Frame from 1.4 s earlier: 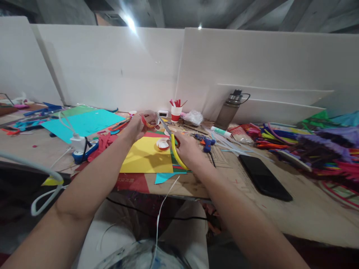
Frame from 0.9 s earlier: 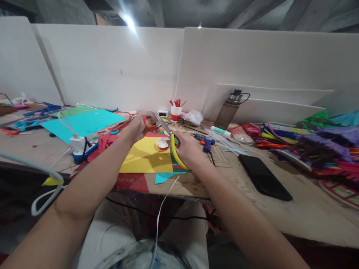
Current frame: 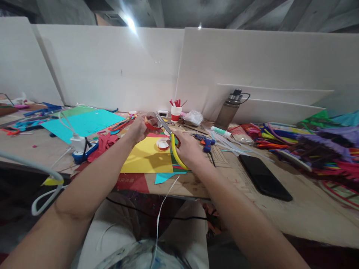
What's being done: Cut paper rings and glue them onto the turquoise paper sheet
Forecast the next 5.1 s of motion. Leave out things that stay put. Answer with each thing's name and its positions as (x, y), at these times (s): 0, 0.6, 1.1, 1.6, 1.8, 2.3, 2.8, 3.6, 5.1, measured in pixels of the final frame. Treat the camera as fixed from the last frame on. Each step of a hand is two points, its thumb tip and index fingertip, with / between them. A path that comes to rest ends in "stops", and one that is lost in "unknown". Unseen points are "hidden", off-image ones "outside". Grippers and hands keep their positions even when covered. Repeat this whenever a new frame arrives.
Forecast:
left hand: (161, 117)/(158, 122) (157, 114)/(156, 118) (159, 117)/(156, 122) (156, 113)/(154, 116) (157, 116)/(155, 119) stops

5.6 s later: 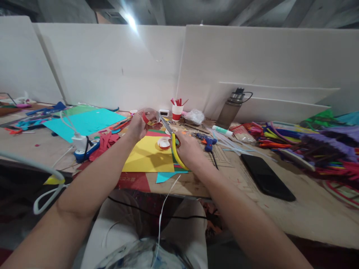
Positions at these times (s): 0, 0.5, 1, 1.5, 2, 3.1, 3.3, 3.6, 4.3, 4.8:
left hand: (158, 111)/(155, 117) (161, 116)/(158, 120) (158, 113)/(156, 117) (160, 113)/(156, 118) (158, 111)/(154, 116) (160, 114)/(155, 116) (160, 117)/(155, 117) (161, 119)/(156, 119) (160, 112)/(156, 118) (159, 115)/(155, 118)

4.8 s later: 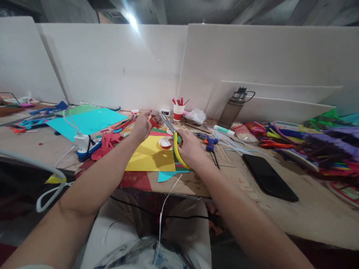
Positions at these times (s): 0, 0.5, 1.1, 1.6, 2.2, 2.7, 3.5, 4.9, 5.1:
yellow-handled scissors: (174, 134) (175, 134) (175, 134) (175, 134) (176, 134) (175, 134) (184, 131) (197, 128) (194, 128)
red paper ring: (155, 121) (155, 121) (155, 121) (156, 122) (156, 122) (156, 122) (156, 124) (130, 137) (130, 137)
left hand: (160, 115)/(156, 117) (162, 117)/(156, 121) (162, 115)/(160, 118) (164, 117)/(159, 120) (163, 116)/(159, 119) (162, 115)/(156, 119) (166, 121)/(164, 125) (168, 119)/(168, 118) (171, 123)/(169, 122)
right hand: (171, 138)/(174, 133) (172, 139)/(174, 135) (172, 139)/(174, 137) (172, 139)/(173, 134) (173, 139)/(174, 138) (172, 139)/(174, 135) (175, 131)/(175, 132) (186, 117)/(188, 127) (182, 123)/(186, 127)

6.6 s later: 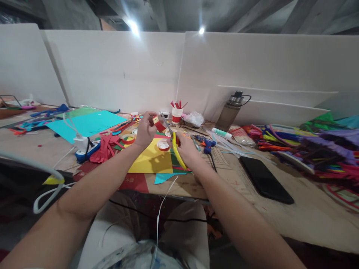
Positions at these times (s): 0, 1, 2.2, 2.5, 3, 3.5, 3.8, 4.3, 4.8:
red paper ring: (159, 124) (155, 123) (153, 122) stops
left hand: (164, 123)/(158, 117) (157, 116)/(155, 116) (156, 116)/(155, 116) (157, 116)/(155, 118) (159, 118)/(155, 118) (158, 118)/(154, 120) (157, 113)/(153, 116) (158, 115)/(155, 119) (158, 116)/(155, 120)

